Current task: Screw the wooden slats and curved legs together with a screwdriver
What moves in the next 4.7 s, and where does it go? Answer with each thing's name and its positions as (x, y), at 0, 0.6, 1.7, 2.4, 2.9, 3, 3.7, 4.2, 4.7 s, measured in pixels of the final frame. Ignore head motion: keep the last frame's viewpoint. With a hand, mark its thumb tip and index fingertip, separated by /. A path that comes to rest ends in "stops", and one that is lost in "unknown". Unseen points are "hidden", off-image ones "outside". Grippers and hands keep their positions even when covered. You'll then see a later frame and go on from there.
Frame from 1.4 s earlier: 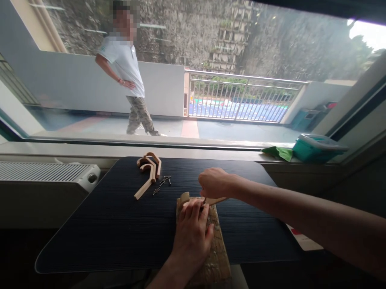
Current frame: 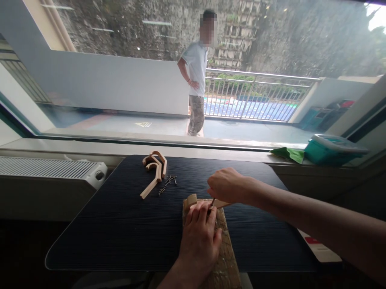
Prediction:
small black-handled screwdriver: (213, 200) (219, 193) (218, 193) (216, 198) (214, 200) (214, 199) (216, 200) (217, 194) (216, 198)
right hand: (214, 193)/(216, 194) (224, 194)/(221, 196) (225, 194)/(221, 197) (214, 192)/(218, 192) (216, 194)/(219, 197) (214, 192)/(220, 195) (218, 194)/(224, 196) (225, 192)/(222, 194) (222, 197)/(214, 195)

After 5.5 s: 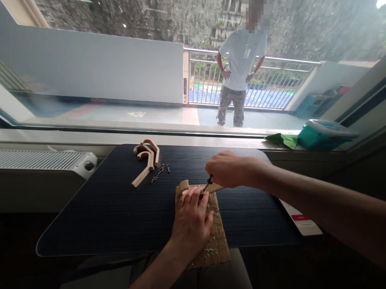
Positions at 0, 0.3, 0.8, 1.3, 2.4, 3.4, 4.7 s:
small black-handled screwdriver: (210, 181) (223, 180) (227, 173) (226, 172) (214, 183) (208, 184) (233, 178)
left hand: (209, 210)/(211, 193) (209, 210)/(211, 193) (211, 221)/(215, 212) (210, 220)/(214, 212) (207, 217)/(208, 200) (207, 216)/(208, 200) (153, 185)/(155, 185)
right hand: (214, 178)/(216, 180) (225, 172)/(237, 182) (222, 180)/(219, 180) (222, 180)/(220, 181) (218, 182)/(214, 185) (209, 180)/(212, 181) (233, 178)/(234, 184)

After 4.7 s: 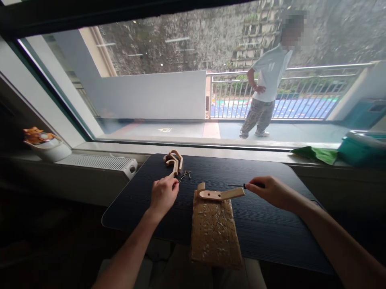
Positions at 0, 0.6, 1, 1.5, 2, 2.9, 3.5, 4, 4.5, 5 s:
small black-handled screwdriver: (246, 185) (243, 186) (243, 187) (242, 185) (242, 187) (241, 187) (240, 187) (227, 175) (229, 188) (226, 188)
left hand: (177, 184)/(179, 185) (190, 174)/(193, 177) (191, 177)/(192, 179) (210, 174)/(212, 171) (211, 185)/(212, 187) (212, 190)/(215, 193) (212, 191)/(213, 196) (210, 192)/(219, 184) (209, 192)/(217, 176) (209, 192)/(218, 176)
right hand: (245, 184)/(249, 192) (242, 185)/(245, 194) (242, 185)/(244, 193) (242, 184)/(244, 192) (242, 185)/(243, 193) (242, 186)/(243, 194) (240, 186)/(242, 194) (234, 178)/(232, 178) (233, 189)/(227, 190) (231, 188)/(224, 189)

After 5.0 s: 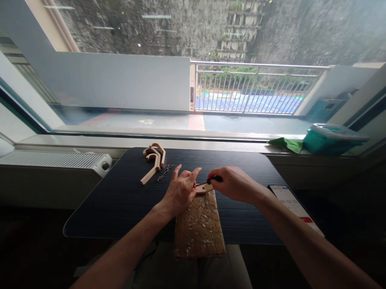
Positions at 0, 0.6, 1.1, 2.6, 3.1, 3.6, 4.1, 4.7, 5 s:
small black-handled screwdriver: (210, 181) (205, 178) (200, 178) (194, 175) (189, 178) (190, 179) (191, 178) (193, 173) (192, 176)
left hand: (193, 187)/(202, 169) (193, 188)/(200, 169) (184, 192)/(184, 171) (182, 190)/(184, 174) (189, 190)/(189, 177) (191, 190)/(189, 183) stops
right hand: (215, 180)/(208, 182) (211, 177)/(205, 182) (207, 176)/(205, 182) (203, 175)/(201, 179) (196, 174)/(194, 178) (194, 173)/(195, 176) (192, 174)/(197, 175) (193, 172)/(195, 173) (194, 170)/(198, 174)

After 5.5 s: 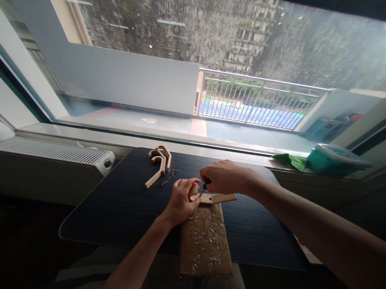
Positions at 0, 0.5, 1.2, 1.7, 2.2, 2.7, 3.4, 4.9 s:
left hand: (197, 198)/(200, 182) (198, 197)/(207, 186) (199, 196)/(209, 187) (199, 195)/(206, 188) (200, 194)/(206, 188) (195, 200)/(203, 178) (195, 198)/(201, 182) (194, 199)/(200, 183)

